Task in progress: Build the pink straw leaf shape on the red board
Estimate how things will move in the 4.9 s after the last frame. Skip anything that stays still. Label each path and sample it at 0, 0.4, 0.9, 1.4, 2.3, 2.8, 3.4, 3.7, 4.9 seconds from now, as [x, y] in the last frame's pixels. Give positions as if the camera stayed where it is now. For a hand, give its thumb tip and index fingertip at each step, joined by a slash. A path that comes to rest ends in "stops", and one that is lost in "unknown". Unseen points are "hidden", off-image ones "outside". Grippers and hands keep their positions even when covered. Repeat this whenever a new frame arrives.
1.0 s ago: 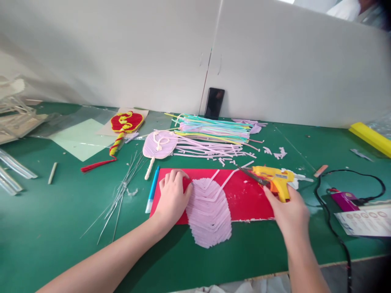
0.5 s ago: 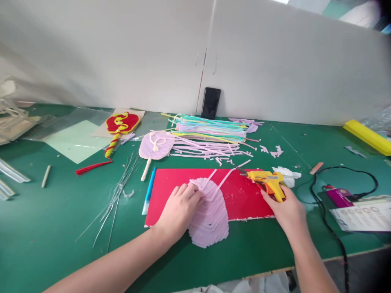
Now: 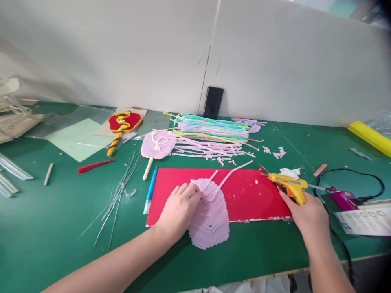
long pink pipe-cleaner straw: [234, 170] [234, 170] [237, 154] [234, 165] [239, 167] [239, 168] [238, 168] stops
left hand: [200, 198]/[201, 200] [200, 196]/[202, 197] [199, 200]/[205, 197] [219, 229]/[212, 201] [217, 224]/[201, 191] [215, 223]/[199, 191] [214, 224]/[201, 192] stops
right hand: [283, 191]/[293, 193] [254, 185]/[249, 189] [225, 169]/[226, 171] [223, 171]/[225, 175] [223, 173]/[227, 176] [223, 175]/[226, 178] [222, 176]/[225, 179] stops

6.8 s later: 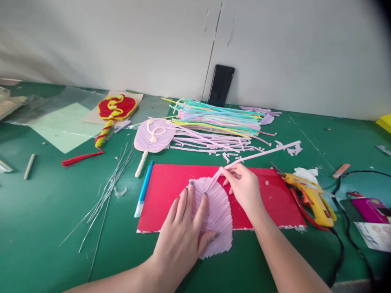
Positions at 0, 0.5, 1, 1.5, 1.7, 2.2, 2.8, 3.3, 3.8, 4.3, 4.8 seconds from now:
long pink pipe-cleaner straw: [242, 160] [231, 165] [229, 164] [231, 164] [231, 165] [230, 164] [230, 165] stops
right hand: [221, 168]/[225, 174] [219, 172]/[222, 175] [219, 180]/[214, 179] [220, 179]/[215, 181] [220, 180]/[215, 181] [217, 183]/[212, 184] [217, 183]/[211, 185] [215, 186]/[208, 188] stops

